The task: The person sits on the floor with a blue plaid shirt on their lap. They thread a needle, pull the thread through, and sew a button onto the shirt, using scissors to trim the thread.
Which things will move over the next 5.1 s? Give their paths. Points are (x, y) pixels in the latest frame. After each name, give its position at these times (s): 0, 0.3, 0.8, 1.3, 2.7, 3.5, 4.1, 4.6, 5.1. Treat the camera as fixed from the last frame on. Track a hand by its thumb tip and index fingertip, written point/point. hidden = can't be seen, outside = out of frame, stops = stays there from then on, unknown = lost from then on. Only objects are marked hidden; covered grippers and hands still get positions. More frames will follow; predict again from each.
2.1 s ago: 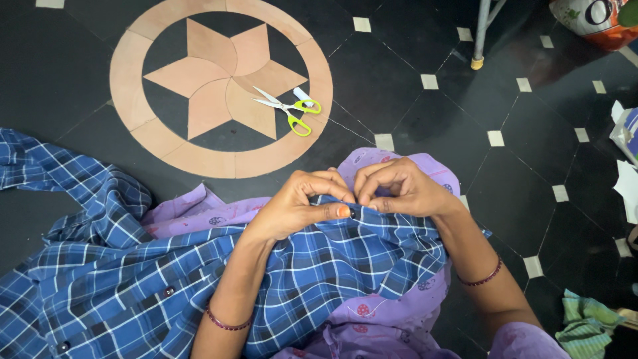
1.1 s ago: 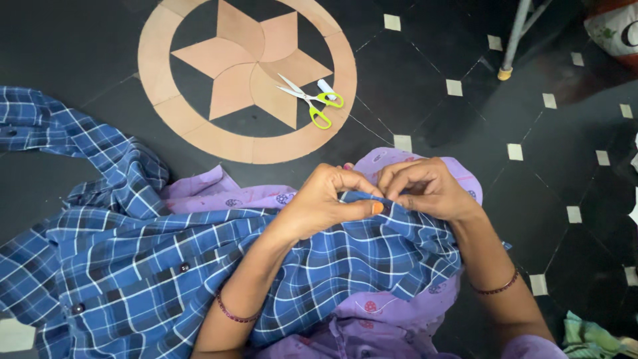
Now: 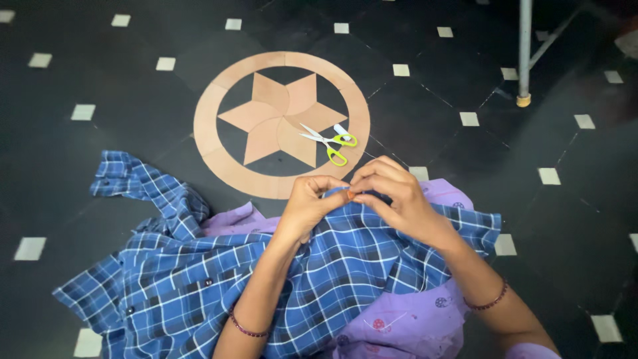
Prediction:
blue plaid shirt: (239, 279) (248, 292) (287, 319) (267, 313) (240, 283) (184, 270) (183, 267) (181, 270) (177, 266)
needle with white thread: (352, 189) (360, 194) (563, 168) outside (312, 154) (301, 154) stops
small black button: (356, 195) (361, 197) (374, 200) (336, 177) (309, 151) (298, 156) (294, 157) stops
left hand: (349, 197)/(352, 193) (350, 197)/(352, 193) (363, 203)/(364, 196) (329, 179)/(331, 175) (301, 156)/(305, 147) (298, 168)/(295, 145) (292, 167)/(288, 145) (291, 166)/(283, 145) (289, 170)/(281, 149)
right hand: (357, 202)/(356, 193) (365, 202)/(368, 196) outside/(616, 170) outside (317, 150)/(320, 149) (309, 152)/(311, 150) (305, 155)/(307, 152) (310, 153)/(312, 147) (310, 155)/(312, 145)

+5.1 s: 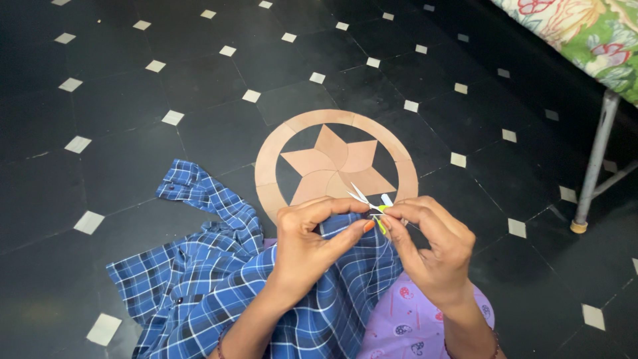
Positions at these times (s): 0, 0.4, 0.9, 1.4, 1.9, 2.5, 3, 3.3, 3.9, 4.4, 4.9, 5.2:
blue plaid shirt: (251, 281) (251, 281) (253, 281) (253, 280) (254, 280) (251, 280) (247, 278) (245, 279) (244, 271) (241, 272) (238, 277) (235, 278)
needle with white thread: (377, 214) (402, 225) (378, 220) (373, 219) (375, 224) (376, 235) (373, 249) (375, 256) (373, 225) (390, 189) (501, 108) (576, 96)
small black button: (369, 216) (365, 217) (370, 220) (368, 220) (370, 221) (372, 232) (371, 244) (371, 251) (372, 235) (375, 244) (373, 244) (369, 238)
left hand: (365, 225)/(363, 206) (363, 226)/(360, 206) (366, 229)/(365, 209) (366, 231)/(366, 209) (365, 232)/(366, 210) (368, 242)/(367, 224) (363, 256)/(365, 235) (364, 261)/(367, 240) (364, 245)/(369, 226) (366, 255)/(370, 235) (366, 255)/(369, 235) (363, 247)/(367, 228)
right hand: (385, 217)/(390, 210) (419, 220)/(422, 207) (389, 221)/(387, 209) (392, 228)/(381, 211) (381, 233)/(380, 224) (392, 182)/(378, 169) (359, 224)/(338, 226) (355, 215)/(339, 218) (377, 228)/(369, 228) (415, 180)/(410, 184) (541, 107)/(537, 112) (617, 99)/(606, 95)

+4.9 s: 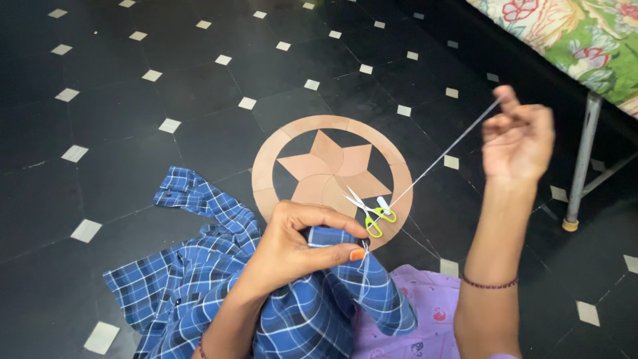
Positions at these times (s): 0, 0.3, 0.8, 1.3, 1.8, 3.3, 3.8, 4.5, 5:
blue plaid shirt: (231, 277) (229, 278) (228, 279) (224, 283) (231, 279) (229, 287) (233, 288) (233, 296) (233, 299)
needle with white thread: (490, 108) (563, 95) (568, 84) (562, 150) (366, 217) (357, 211) (380, 188) (404, 183) (408, 181)
left hand: (358, 253)/(361, 234) (355, 246)/(359, 227) (356, 252)/(359, 231) (351, 253)/(355, 233) (352, 252)/(356, 233) (359, 265)/(364, 246) (356, 253)/(355, 217) (352, 244)/(354, 242) (359, 259)/(358, 248)
right hand: (529, 107)/(525, 111) (603, 98)/(592, 93) (617, 70)/(619, 73) (576, 112)/(584, 107) (383, 212)/(365, 209) (361, 195)/(357, 201) (385, 188)/(384, 189) (401, 195)/(400, 194) (406, 194)/(405, 196)

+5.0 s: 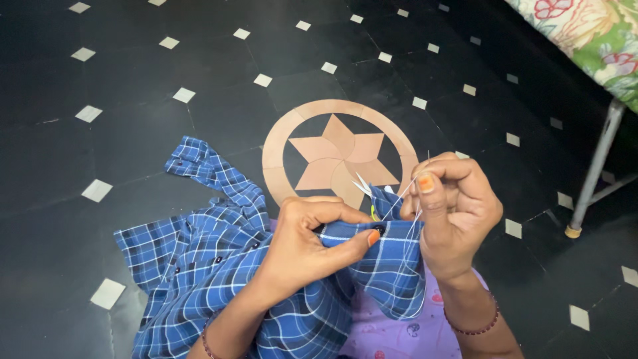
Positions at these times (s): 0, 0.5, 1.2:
blue plaid shirt: (243, 267) (252, 264) (251, 257)
needle with white thread: (428, 165) (430, 167) (379, 170)
small black button: (379, 228) (387, 233) (380, 245)
right hand: (425, 177)/(423, 180) (429, 181)/(426, 184) (383, 166)/(387, 161)

